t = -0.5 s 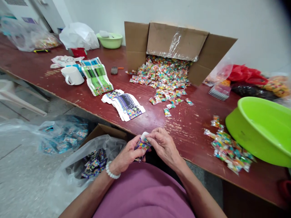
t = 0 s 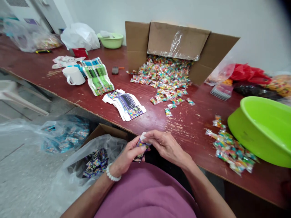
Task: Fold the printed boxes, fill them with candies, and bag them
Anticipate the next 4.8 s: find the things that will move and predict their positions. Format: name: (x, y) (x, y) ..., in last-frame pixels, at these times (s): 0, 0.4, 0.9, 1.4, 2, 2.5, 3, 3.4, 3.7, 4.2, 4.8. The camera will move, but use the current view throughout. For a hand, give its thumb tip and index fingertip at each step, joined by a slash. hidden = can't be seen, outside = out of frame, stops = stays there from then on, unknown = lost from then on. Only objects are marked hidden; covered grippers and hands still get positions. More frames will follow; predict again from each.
purple printed candy box: (141, 150) (136, 150) (138, 152) (136, 150) (131, 151) (116, 159) hidden hidden hidden hidden hidden
purple printed candy box: hidden hidden hidden hidden hidden hidden hidden hidden (134, 113) (143, 124) (153, 129)
left hand: (146, 146)/(150, 141) (136, 135)/(143, 139) (138, 133)/(148, 140) (136, 132)/(147, 135) (131, 134)/(137, 134) (116, 142)/(121, 141) (119, 125)/(118, 118) (135, 117)/(129, 110) (133, 114)/(131, 113) (142, 127)/(138, 127) (145, 130)/(142, 121)
right hand: (148, 140)/(142, 140) (146, 139)/(148, 131) (143, 139)/(140, 139) (139, 141)/(139, 141) (132, 159)/(131, 137) (117, 163)/(112, 148) (142, 128)/(140, 124) (142, 129)/(139, 125) (144, 127)/(142, 123) (149, 123)/(150, 122) (160, 127)/(162, 131)

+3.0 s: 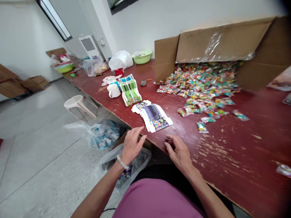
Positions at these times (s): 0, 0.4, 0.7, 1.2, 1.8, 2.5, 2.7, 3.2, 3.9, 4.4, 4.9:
purple printed candy box: hidden hidden (160, 124) (169, 138) (180, 147) (172, 156) (172, 156) (178, 156) (173, 165) (170, 168) (169, 168)
left hand: (144, 135)/(143, 128) (160, 128)/(154, 120) (158, 126)/(156, 124) (168, 142)/(163, 141) (171, 147)/(168, 135) (184, 173)/(178, 171) (188, 166)/(185, 161) (177, 157)/(168, 137) (177, 154)/(174, 147) (169, 141)/(182, 145) (173, 142)/(181, 145)
right hand: (167, 142)/(166, 137) (168, 143)/(164, 138) (170, 141)/(167, 136) (175, 138)/(177, 136) (190, 146)/(194, 151) (180, 159)/(184, 157) (180, 155)/(177, 154) (185, 150)/(188, 138) (184, 153)/(183, 154) (176, 155)/(178, 157) (177, 158)/(174, 160)

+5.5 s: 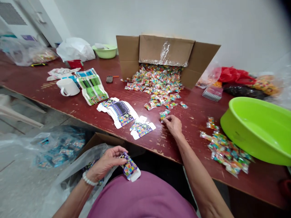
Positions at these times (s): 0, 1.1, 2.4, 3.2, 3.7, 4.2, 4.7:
purple printed candy box: (129, 167) (129, 158) (131, 161) (113, 161) hidden hidden hidden
purple printed candy box: (143, 129) (143, 129) (143, 129) (143, 129) (143, 131) (140, 131) (134, 145)
left hand: (128, 161)/(127, 154) (130, 142)/(139, 151) (132, 141)/(140, 151) (111, 150)/(116, 148) (137, 138)/(135, 130) (141, 136)/(137, 134) (141, 151)/(142, 147)
right hand: (163, 118)/(165, 120) (137, 146)/(136, 140) (136, 148)/(134, 150) (123, 171)/(121, 146) (146, 131)/(149, 126) (144, 133)/(145, 128) (141, 140)/(142, 142)

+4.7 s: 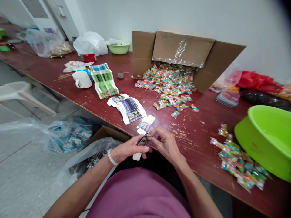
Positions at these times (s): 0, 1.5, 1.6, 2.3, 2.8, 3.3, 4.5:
purple printed candy box: (143, 142) (145, 148) (145, 150) (142, 152) (143, 151) (144, 151) (143, 148)
clear packet of colorful candies: (175, 114) (175, 114) (175, 114) (175, 114) (175, 114) (175, 114) (153, 136)
left hand: (150, 148)/(150, 145) (148, 143)/(146, 136) (147, 143)/(146, 137) (141, 132)/(151, 135) (142, 132)/(152, 135) (148, 139)/(149, 135) (148, 153)/(149, 145)
right hand: (150, 138)/(151, 140) (151, 135)/(151, 138) (151, 136)/(152, 135) (146, 142)/(148, 143) (147, 138)/(149, 142) (156, 131)/(153, 131) (155, 134)/(156, 131)

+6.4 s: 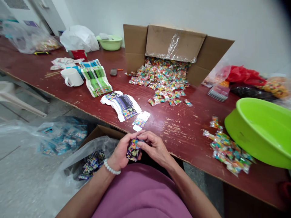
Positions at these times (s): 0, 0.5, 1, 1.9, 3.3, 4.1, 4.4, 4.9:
purple printed candy box: (133, 149) (126, 148) hidden hidden hidden hidden hidden hidden
purple printed candy box: (141, 121) (141, 121) (141, 121) (131, 145) (135, 148) (135, 147) (134, 147) (136, 144)
left hand: (138, 134)/(145, 133) (127, 133)/(132, 131) unknown
right hand: (138, 144)/(137, 141) (124, 160)/(123, 136) (140, 122)/(147, 113) (139, 131)/(138, 126) (139, 135)/(139, 136) (139, 135)/(139, 136) (138, 135)/(139, 137) (139, 133)/(141, 136)

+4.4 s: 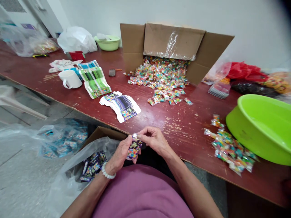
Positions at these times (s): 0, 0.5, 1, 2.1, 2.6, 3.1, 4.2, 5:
purple printed candy box: (134, 149) (136, 145) (133, 140) (118, 150) (128, 137) (132, 139) (126, 145) (128, 150)
clear packet of colorful candies: hidden hidden hidden (143, 107) (138, 124) (136, 130) hidden hidden
left hand: (133, 136)/(142, 149) (136, 134)/(144, 136) (134, 131)/(139, 129) (121, 154)/(120, 150) (136, 140)/(135, 131) (139, 142)/(136, 128) (128, 132)/(130, 125) (126, 130)/(138, 130)
right hand: (138, 136)/(139, 138) (139, 134)/(141, 137) (137, 134)/(138, 138) (142, 108)/(140, 104) (139, 123)/(139, 120) (136, 129)/(137, 129) (132, 140)/(135, 133) (130, 139)/(133, 141)

